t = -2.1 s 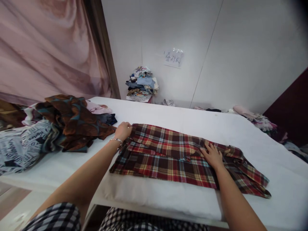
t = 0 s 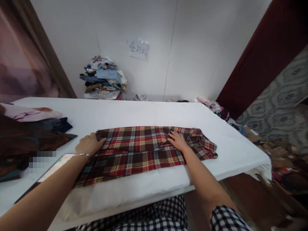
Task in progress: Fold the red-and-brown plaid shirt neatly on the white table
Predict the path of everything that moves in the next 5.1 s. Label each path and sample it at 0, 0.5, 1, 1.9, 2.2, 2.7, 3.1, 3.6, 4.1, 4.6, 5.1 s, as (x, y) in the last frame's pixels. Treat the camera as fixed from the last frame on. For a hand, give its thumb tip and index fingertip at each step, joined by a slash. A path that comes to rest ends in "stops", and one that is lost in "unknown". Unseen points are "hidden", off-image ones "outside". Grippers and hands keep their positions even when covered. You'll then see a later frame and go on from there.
red-and-brown plaid shirt: (148, 150) (145, 148) (154, 148) (169, 148) (160, 147) (141, 151) (140, 152) (139, 153) (138, 152) (139, 151) (144, 150)
right hand: (168, 138)/(168, 134) (151, 147)/(153, 139) (156, 142)/(157, 136) (166, 137)/(164, 134) (163, 139)/(160, 135) (167, 137)/(167, 131) (179, 128)/(183, 131) (182, 128)/(184, 128) (144, 147)/(146, 137) (125, 159)/(128, 147) (121, 166)/(122, 154)

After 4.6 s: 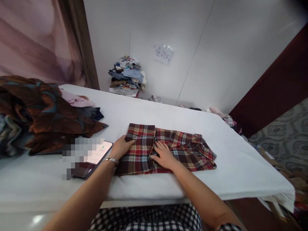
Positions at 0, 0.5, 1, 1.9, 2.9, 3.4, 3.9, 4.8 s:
red-and-brown plaid shirt: (161, 150) (166, 150) (187, 152) (183, 150) (183, 151) (183, 147) (181, 115) (164, 156)
left hand: (134, 139)/(130, 139) (137, 137)/(132, 136) (174, 135)/(171, 131) (168, 141)/(160, 136) (180, 134)/(177, 128) (185, 129)/(180, 129) (161, 117)/(160, 101) unknown
right hand: (150, 155)/(152, 144) (147, 160)/(147, 150) (187, 146)/(181, 142) (189, 152)/(187, 144) (205, 170)/(200, 169) (195, 157)/(192, 159) (203, 131)/(201, 126) (187, 148)/(185, 143)

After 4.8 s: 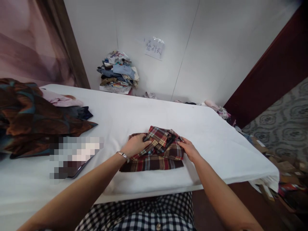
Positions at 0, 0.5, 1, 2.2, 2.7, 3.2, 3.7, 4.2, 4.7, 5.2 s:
red-and-brown plaid shirt: (155, 151) (154, 147) (154, 153) (157, 171) (157, 170) (156, 168) (151, 152) stops
right hand: (177, 141)/(176, 137) (181, 151)/(183, 136) (178, 158)/(179, 142) (185, 162)/(180, 154) (185, 163)/(181, 155) (181, 165)/(175, 161) (173, 144)/(170, 143) (176, 153)/(178, 157) (177, 144)/(179, 151) (171, 139)/(171, 137)

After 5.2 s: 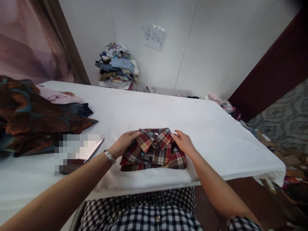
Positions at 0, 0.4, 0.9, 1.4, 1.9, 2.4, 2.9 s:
red-and-brown plaid shirt: (154, 150) (155, 151) (156, 151) (154, 151) (155, 151) (157, 139) (159, 129)
left hand: (141, 132)/(143, 133) (141, 135)/(139, 132) (149, 147)/(148, 136) (156, 154)/(153, 140) (144, 171)/(151, 154) (143, 157)/(150, 147) (156, 140)/(157, 135)
right hand: (173, 135)/(173, 134) (171, 136)/(170, 137) (171, 136)/(169, 137) (157, 147)/(159, 135) (182, 140)/(182, 136) (173, 129)/(173, 117) (186, 128)/(186, 128)

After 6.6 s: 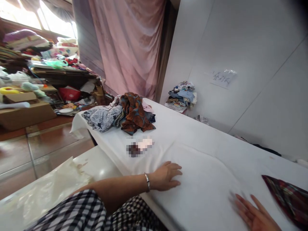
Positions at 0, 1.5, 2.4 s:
left hand: (179, 186)/(182, 176) (141, 170)/(148, 170) (126, 137)/(128, 139)
right hand: (246, 199)/(241, 188) (161, 158)/(161, 151) (149, 145)/(150, 134)

